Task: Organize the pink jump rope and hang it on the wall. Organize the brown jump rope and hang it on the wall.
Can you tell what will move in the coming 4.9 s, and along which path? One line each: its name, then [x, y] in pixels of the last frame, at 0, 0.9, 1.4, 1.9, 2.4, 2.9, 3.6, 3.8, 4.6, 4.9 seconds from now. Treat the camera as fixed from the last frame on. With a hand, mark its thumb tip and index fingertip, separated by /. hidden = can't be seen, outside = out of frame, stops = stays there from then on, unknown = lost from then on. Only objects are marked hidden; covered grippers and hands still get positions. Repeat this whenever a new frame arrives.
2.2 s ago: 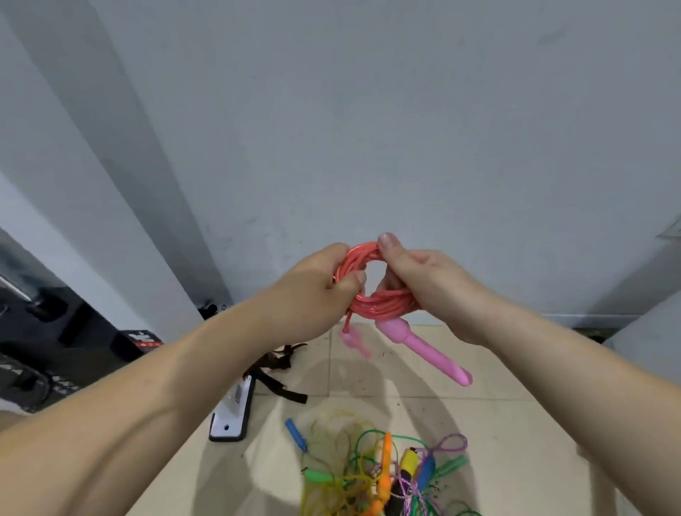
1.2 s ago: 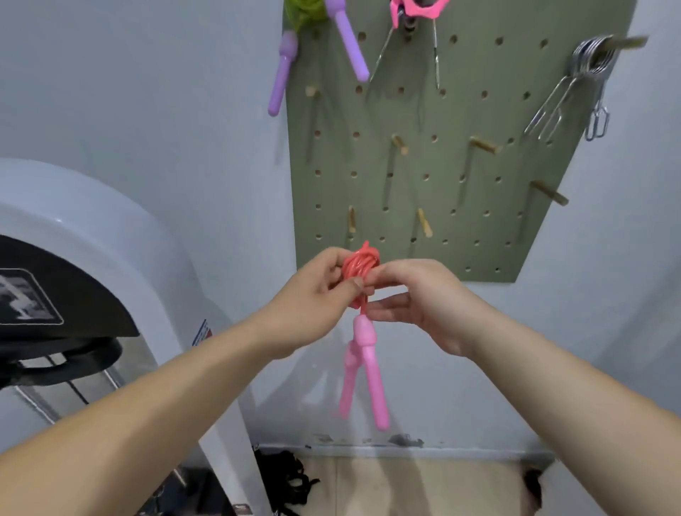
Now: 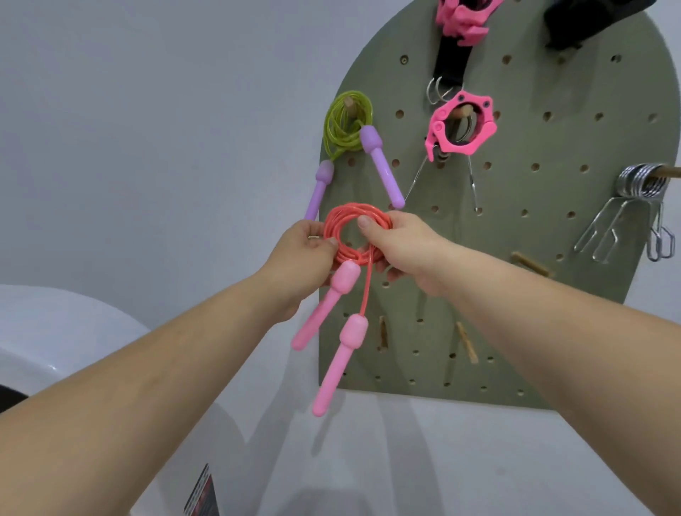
pink jump rope: [355, 247] [345, 222] [347, 223] [347, 228] [350, 229] [351, 230] hidden hidden hidden hidden
left hand: [333, 240]/[337, 236] [332, 229]/[326, 236] [353, 229]/[337, 248] [341, 254]/[342, 255] [344, 269]/[342, 267] [353, 280]/[348, 274] outside outside outside outside
right hand: [361, 215]/[365, 236] [372, 221]/[362, 204] [365, 234]/[369, 219] [359, 270]/[374, 262] [361, 271]/[364, 272] [391, 299]/[387, 309] outside outside outside outside

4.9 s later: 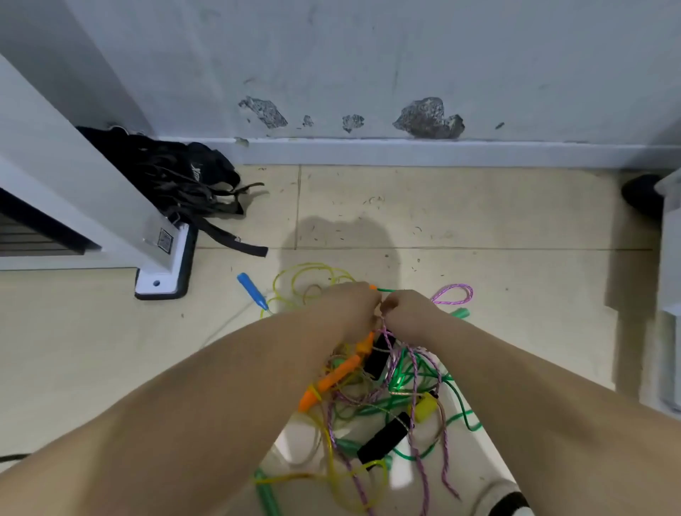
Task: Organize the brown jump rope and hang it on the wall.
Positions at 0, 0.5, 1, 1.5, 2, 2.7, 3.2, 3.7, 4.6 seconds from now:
brown jump rope with blue handles: [356, 394] [356, 394] [356, 394] [356, 394] [356, 394] [383, 288] [436, 250] hidden hidden
yellow jump rope with orange handles: [343, 370] [353, 354] [349, 341] [338, 348] [347, 345] [353, 347] stops
yellow jump rope with green handles: [281, 334] [281, 334] [288, 336] [294, 339] [313, 288] [297, 313] [276, 344] stops
left hand: [370, 317]/[371, 315] [365, 323]/[341, 321] [370, 270]/[362, 280] [280, 347]/[282, 337] [300, 295]/[304, 292] [372, 302]/[374, 303] [446, 205]/[415, 235] [479, 99]/[531, 56] [444, 173]/[494, 236]
right hand: [396, 322]/[392, 328] [385, 338]/[382, 351] [393, 314]/[397, 328] [355, 329]/[351, 315] [371, 348]/[371, 336] [389, 240]/[382, 266] [411, 193]/[405, 219] outside/[599, 157] unknown

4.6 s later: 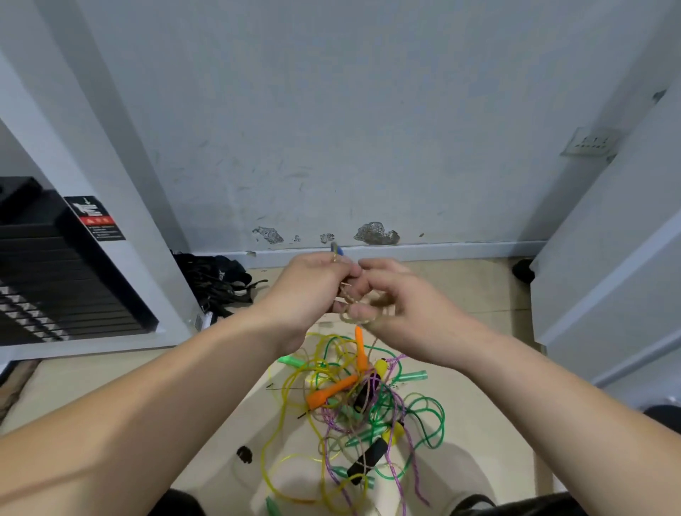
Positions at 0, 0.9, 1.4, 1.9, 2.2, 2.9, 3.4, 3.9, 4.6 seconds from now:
brown jump rope with blue handles: [346, 289] [357, 268] [365, 258] [424, 309] [365, 268] [416, 310] [392, 305] [414, 313] [412, 295]
left hand: [348, 265]/[362, 277] [326, 266]/[315, 276] [345, 255]/[339, 277] [404, 348]/[374, 367] [341, 248]/[337, 264] [397, 340]/[379, 351] [349, 307]/[351, 333] [392, 309]/[389, 326] [388, 380]/[382, 389]
right hand: [354, 312]/[349, 306] [370, 268]/[364, 295] [375, 256]/[371, 286] [405, 246]/[392, 255] [370, 263]/[357, 294] [397, 256]/[390, 282] [389, 249]/[383, 277] [398, 258]/[392, 279] [416, 247]/[401, 255]

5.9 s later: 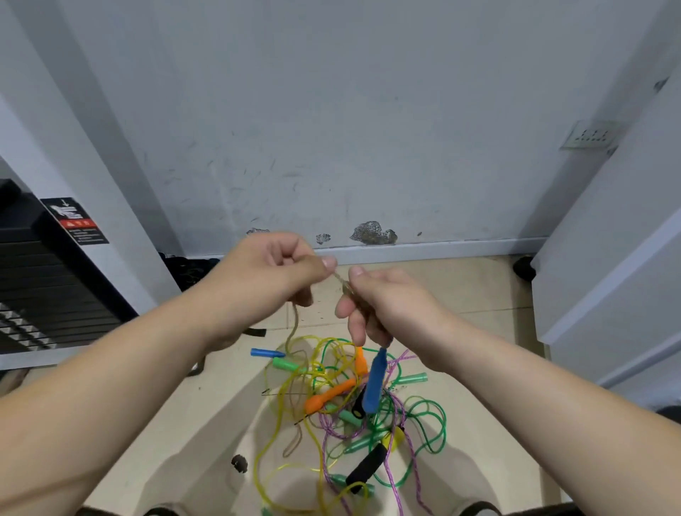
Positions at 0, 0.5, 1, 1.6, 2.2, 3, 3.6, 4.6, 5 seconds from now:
brown jump rope with blue handles: [349, 289] [369, 298] [400, 299] [383, 288] [369, 302] [389, 305] [401, 290] [392, 291] [379, 310]
left hand: [341, 261]/[313, 279] [328, 263]/[323, 289] [387, 360]/[362, 367] [340, 297]/[354, 312] [341, 253]/[336, 280] [362, 280]/[352, 298] [378, 341]/[373, 378] [371, 347]/[365, 367] [354, 288]/[351, 298]
right hand: [351, 265]/[343, 311] [360, 268]/[359, 288] [394, 250]/[386, 267] [377, 243]/[382, 270] [355, 270]/[353, 306] [373, 265]/[371, 294] [406, 238]/[397, 257] [394, 243]/[385, 265] [356, 267]/[357, 304]

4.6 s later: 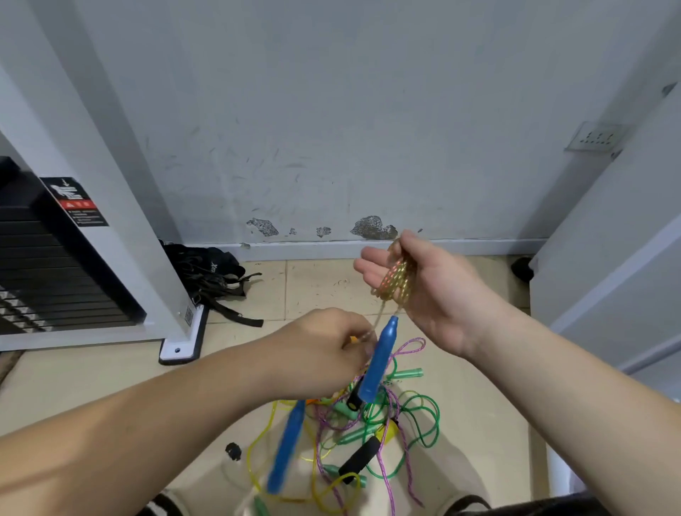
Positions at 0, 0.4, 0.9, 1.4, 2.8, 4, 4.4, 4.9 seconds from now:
brown jump rope with blue handles: [395, 283] [382, 301] [375, 319] [396, 329] [362, 329] [342, 302] [332, 300] [352, 308]
left hand: [372, 338]/[365, 358] [358, 278]/[355, 287] [341, 282]/[367, 288] [389, 319]/[379, 322] [354, 323]/[356, 319] [346, 253]/[335, 291] [333, 256]/[314, 293] [348, 267]/[340, 300]
right hand: [399, 235]/[390, 256] [360, 257]/[360, 295] [356, 271]/[374, 308] [391, 229]/[387, 291] [346, 298]/[369, 324] [365, 328]/[364, 323] [376, 304]/[363, 309] [378, 262]/[385, 262]

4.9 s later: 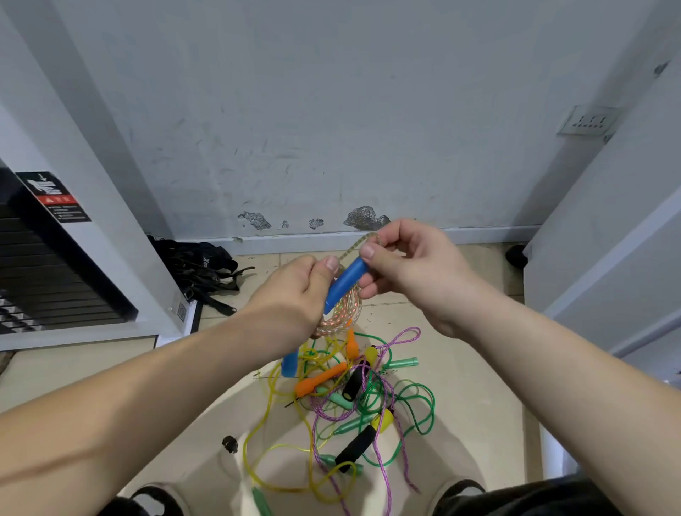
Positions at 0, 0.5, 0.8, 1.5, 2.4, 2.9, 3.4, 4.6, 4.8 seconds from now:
brown jump rope with blue handles: [338, 298] [336, 289] [343, 288] [324, 272] [340, 313] [360, 294] [352, 305] [350, 291] [349, 303]
left hand: [334, 257]/[327, 290] [321, 234]/[326, 270] [334, 238]/[345, 275] [310, 215]/[307, 263] [339, 253]/[333, 295] [326, 279]/[344, 280] [310, 278]/[322, 281] [340, 278]/[363, 284] [371, 262]/[378, 291]
right hand: [364, 251]/[370, 251] [326, 271]/[353, 252] [334, 282]/[329, 267] [353, 273]/[328, 286] [337, 256]/[327, 298] [358, 249]/[368, 286] [343, 250]/[361, 296] [345, 238]/[338, 282] [348, 241]/[344, 282]

